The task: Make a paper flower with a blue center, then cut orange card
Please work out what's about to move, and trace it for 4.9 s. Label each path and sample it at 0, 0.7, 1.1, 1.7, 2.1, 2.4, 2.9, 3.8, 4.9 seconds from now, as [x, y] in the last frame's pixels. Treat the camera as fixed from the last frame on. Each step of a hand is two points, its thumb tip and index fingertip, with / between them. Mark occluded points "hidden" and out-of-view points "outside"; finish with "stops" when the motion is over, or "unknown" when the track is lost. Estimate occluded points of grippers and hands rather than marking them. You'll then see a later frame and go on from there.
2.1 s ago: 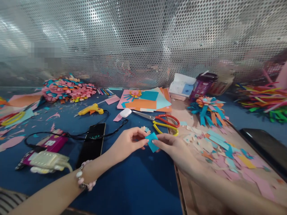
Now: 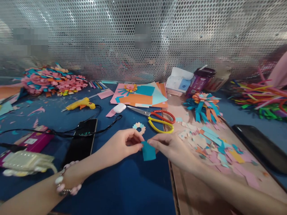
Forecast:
blue paper piece: [148, 150] [146, 147] [145, 144] [146, 146] [146, 144] [145, 145] [145, 150] [146, 147] [156, 190]
scissors with red and yellow handles: [151, 115] [151, 115] [151, 115] [151, 115] [151, 115] [151, 115] [151, 115] [154, 120] [157, 115]
left hand: [145, 146]/[143, 144] [142, 142]/[140, 140] [142, 141]/[140, 140] [142, 141]/[142, 138] [141, 137]/[143, 135] [140, 134]/[144, 137] [142, 144]/[145, 141] [144, 138]/[142, 142] [153, 172]/[150, 169]
right hand: [147, 141]/[148, 150] [146, 147]/[149, 154] [146, 146]/[144, 149] [149, 135]/[151, 147] [149, 142]/[155, 155] [146, 142]/[154, 155] [146, 142]/[153, 155] [164, 132]/[166, 127] [164, 136]/[166, 114]

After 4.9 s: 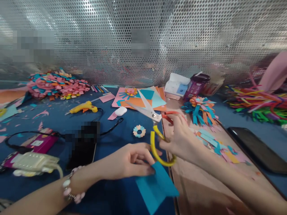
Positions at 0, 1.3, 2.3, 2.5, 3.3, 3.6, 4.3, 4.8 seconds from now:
blue paper piece: [156, 187] [139, 130] [143, 136] [143, 136] [143, 136] [143, 136] [143, 138] [143, 139]
scissors with red and yellow handles: [157, 118] hidden [171, 150] [172, 150] [170, 149] [169, 150] stops
left hand: [154, 170]/[150, 168] [137, 136]/[139, 123] [140, 143]/[144, 129] [140, 143]/[144, 129] [141, 143]/[144, 127] [141, 143]/[142, 126] [142, 145]/[142, 125] [143, 147]/[142, 126]

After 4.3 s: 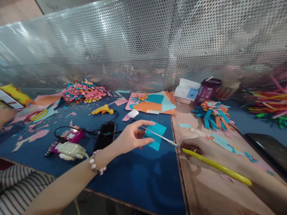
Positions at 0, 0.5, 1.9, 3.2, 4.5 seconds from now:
blue paper piece: [155, 136] [155, 137] [141, 120] [149, 136] [147, 131]
scissors with red and yellow handles: [179, 148] [180, 149] [178, 129] [178, 128] [174, 127]
small paper flower ring: hidden hidden [150, 132] [150, 137] [160, 133]
left hand: [154, 141]/[154, 125] [155, 143]/[154, 126] [140, 125]/[140, 119] [146, 130]/[147, 129] [148, 131]/[144, 129]
right hand: [184, 155]/[183, 160] [185, 155]/[184, 160] [184, 135]/[189, 136] [150, 131]/[151, 131] [171, 123]/[171, 125]

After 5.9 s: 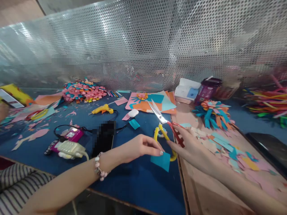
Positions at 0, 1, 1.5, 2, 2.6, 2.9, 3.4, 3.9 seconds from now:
blue paper piece: [161, 161] [142, 118] [147, 126] [149, 128] [150, 128] [151, 129] [149, 129] [148, 128]
scissors with red and yellow handles: [163, 121] [168, 137] [171, 148] [170, 149] [172, 150] stops
left hand: [164, 157]/[163, 155] [144, 118]/[142, 119] [149, 123]/[149, 127] [152, 125]/[150, 130] [153, 126]/[150, 131] [156, 128]/[153, 131] [153, 127]/[150, 130] [151, 126]/[148, 130]

